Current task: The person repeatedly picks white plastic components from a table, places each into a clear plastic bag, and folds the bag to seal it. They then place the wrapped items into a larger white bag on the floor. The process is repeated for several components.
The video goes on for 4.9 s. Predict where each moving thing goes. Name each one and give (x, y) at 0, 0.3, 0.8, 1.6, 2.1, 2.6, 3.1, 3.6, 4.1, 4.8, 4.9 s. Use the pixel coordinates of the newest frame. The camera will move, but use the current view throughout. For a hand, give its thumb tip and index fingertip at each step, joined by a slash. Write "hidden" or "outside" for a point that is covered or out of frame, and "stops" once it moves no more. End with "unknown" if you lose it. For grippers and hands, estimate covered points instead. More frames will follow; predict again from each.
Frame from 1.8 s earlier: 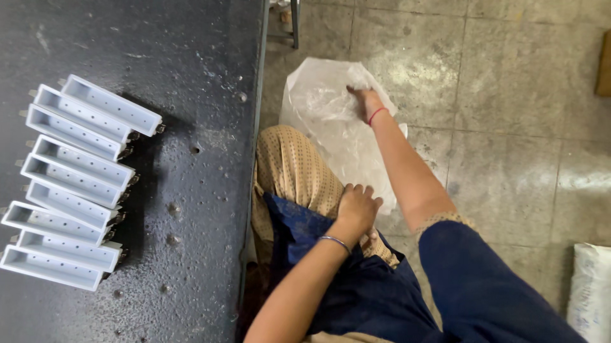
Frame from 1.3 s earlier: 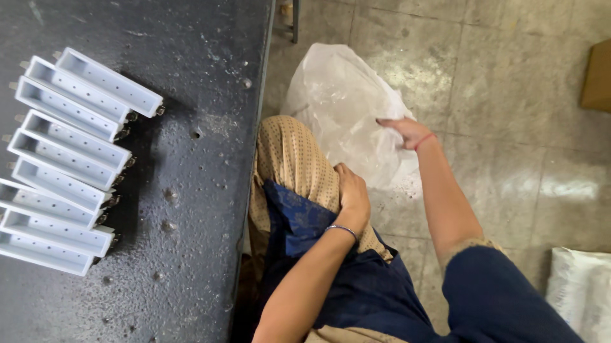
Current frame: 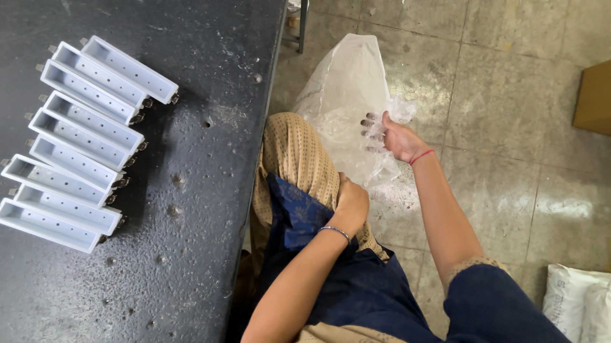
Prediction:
small clear plastic bag: (390, 124) (383, 106) (386, 103) (292, 150) outside outside outside outside outside outside outside
left hand: (359, 201)/(355, 198) (380, 194)/(374, 189) (301, 249)/(303, 234) outside outside outside outside outside outside outside outside
right hand: (380, 106)/(360, 111) (364, 106)/(366, 93) (375, 125)/(377, 104) (298, 179)/(303, 166) outside outside outside outside outside outside outside

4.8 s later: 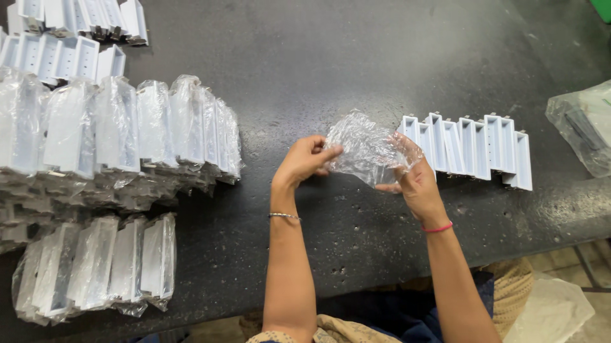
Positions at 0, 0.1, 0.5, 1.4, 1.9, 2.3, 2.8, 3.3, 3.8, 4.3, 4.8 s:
small clear plastic bag: (369, 148) (365, 147) (325, 146) (336, 155) (371, 164) (380, 167) (391, 171) (384, 204) (384, 202) (379, 167) (387, 206)
white rectangular plastic component: (410, 133) (410, 133) (410, 133) (406, 198) (397, 181) (371, 165) (372, 168) (357, 215) (353, 208) (361, 180) (377, 218)
left hand: (335, 141)/(333, 147) (332, 137)/(331, 141) (290, 131)/(279, 133) (364, 162)/(367, 152) (403, 182)/(409, 165) (413, 195)/(416, 172) (425, 194)/(423, 173) (397, 192)/(380, 155) (401, 193)/(393, 170) (373, 139)/(365, 138) (391, 175)/(393, 154)
right hand: (397, 164)/(398, 134) (395, 163)/(397, 133) (378, 180)/(384, 168) (441, 209)/(439, 211) (416, 194)/(411, 195) (397, 195)/(396, 196) (382, 210)/(391, 187) (403, 229)/(395, 218) (428, 199)/(437, 158) (392, 176)/(387, 161) (403, 198)/(390, 184)

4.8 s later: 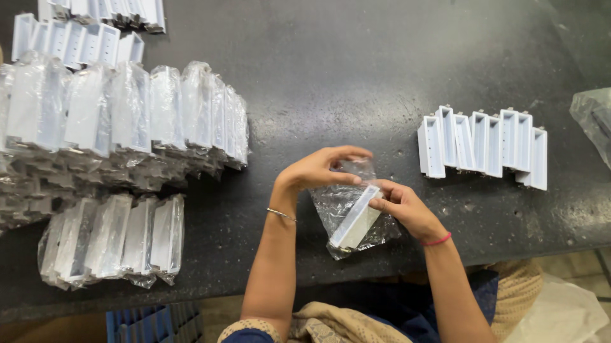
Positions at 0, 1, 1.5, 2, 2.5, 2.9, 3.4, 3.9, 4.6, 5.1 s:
small clear plastic bag: (353, 210) (362, 176) (361, 178) (361, 175) (382, 156) (385, 155) (391, 157) (392, 160) stops
white rectangular plastic component: (355, 218) (360, 187) (356, 190) (354, 186) (373, 164) (376, 161) (383, 163) (384, 162) stops
left hand: (357, 178)/(363, 155) (377, 160)/(369, 153) (369, 172)/(374, 154) (373, 167)/(359, 138) (380, 159)/(369, 141) (380, 163)/(373, 141) (385, 167)/(388, 147) (383, 163)/(392, 148) stops
right hand: (370, 202)/(361, 186) (379, 173)/(375, 162) (380, 177)/(376, 163) (375, 173)/(370, 156) (391, 162)/(385, 150) (393, 158)/(385, 150) (396, 156)/(384, 155) stops

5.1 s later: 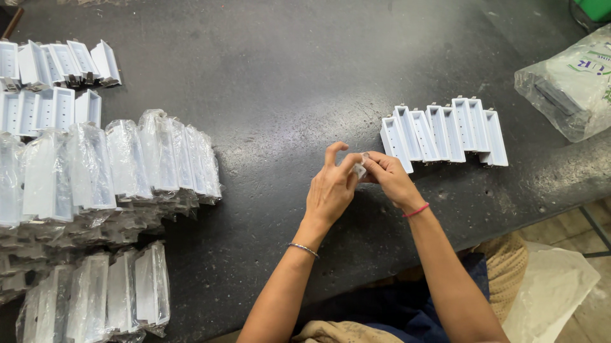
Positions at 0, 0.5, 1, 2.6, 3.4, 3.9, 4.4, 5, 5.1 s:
small clear plastic bag: (360, 170) (359, 170) (377, 171) hidden hidden hidden hidden hidden hidden
white rectangular plastic component: (358, 171) (358, 171) (376, 172) hidden hidden hidden hidden hidden hidden
small clear plastic bag: hidden hidden hidden hidden outside (505, 186) (398, 144) (339, 147) (327, 148)
left hand: (354, 173)/(359, 160) (357, 170)/(354, 157) (383, 173)/(375, 160) (306, 199)/(280, 188) unknown
right hand: (365, 159)/(353, 161) (366, 162)/(353, 159) (391, 161)/(378, 160) (525, 219)/(510, 209) outside (562, 213)/(559, 204) (435, 167)/(427, 159) (387, 174)/(394, 131) (398, 160)/(404, 137)

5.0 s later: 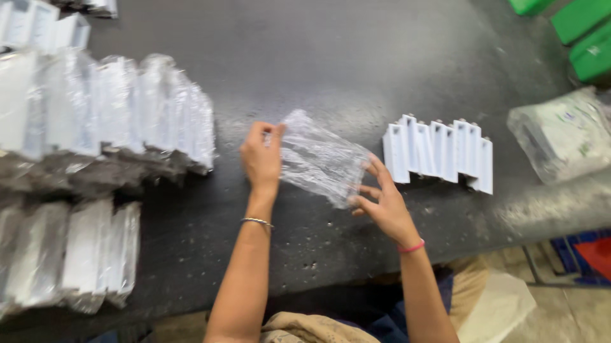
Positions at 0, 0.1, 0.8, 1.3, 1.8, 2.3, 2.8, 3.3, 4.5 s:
white rectangular plastic component: (396, 153) (396, 153) (399, 194) (345, 167) (347, 174) (347, 172) (336, 162) (318, 167) (367, 181)
small clear plastic bag: (320, 158) (308, 157) (293, 173) (324, 160) (345, 152) (347, 160) (344, 167) (355, 178) (395, 155)
left hand: (284, 124)/(273, 129) (282, 124)/(264, 122) (343, 173)/(343, 156) (383, 179)/(380, 157) (390, 190)/(391, 159) (356, 212)/(358, 205) (371, 216)/(371, 210) (398, 225)/(401, 219) (374, 147)/(366, 147)
right hand: (359, 195)/(375, 155) (372, 184)/(383, 163) (422, 204)/(415, 202) (376, 196)/(370, 191) (369, 204)/(365, 192) (363, 195)/(357, 183) (350, 186)/(343, 176) (346, 187)/(336, 169) (397, 184)/(395, 167)

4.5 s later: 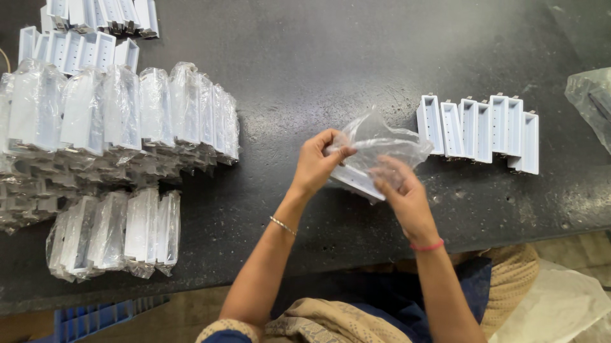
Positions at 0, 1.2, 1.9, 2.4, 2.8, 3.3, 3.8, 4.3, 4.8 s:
white rectangular plastic component: (357, 181) (366, 189) (368, 189) (370, 190) (374, 190) stops
small clear plastic bag: (377, 155) (373, 174) (373, 181) (372, 180) (376, 184) stops
left hand: (353, 149)/(348, 149) (334, 157)/(347, 157) (340, 164)/(346, 165) (349, 172)/(344, 168) (346, 170)/(354, 164) (342, 176)/(349, 165) (345, 174)/(353, 165) (347, 172)/(354, 164) (349, 173)/(349, 174)
right hand: (380, 184)/(381, 166) (413, 168)/(406, 162) (409, 182)/(407, 175) (405, 185)/(404, 177) (404, 186)/(403, 177) (408, 192)/(402, 178) (410, 194)/(405, 178) (402, 189)/(405, 183) (406, 189)/(402, 186)

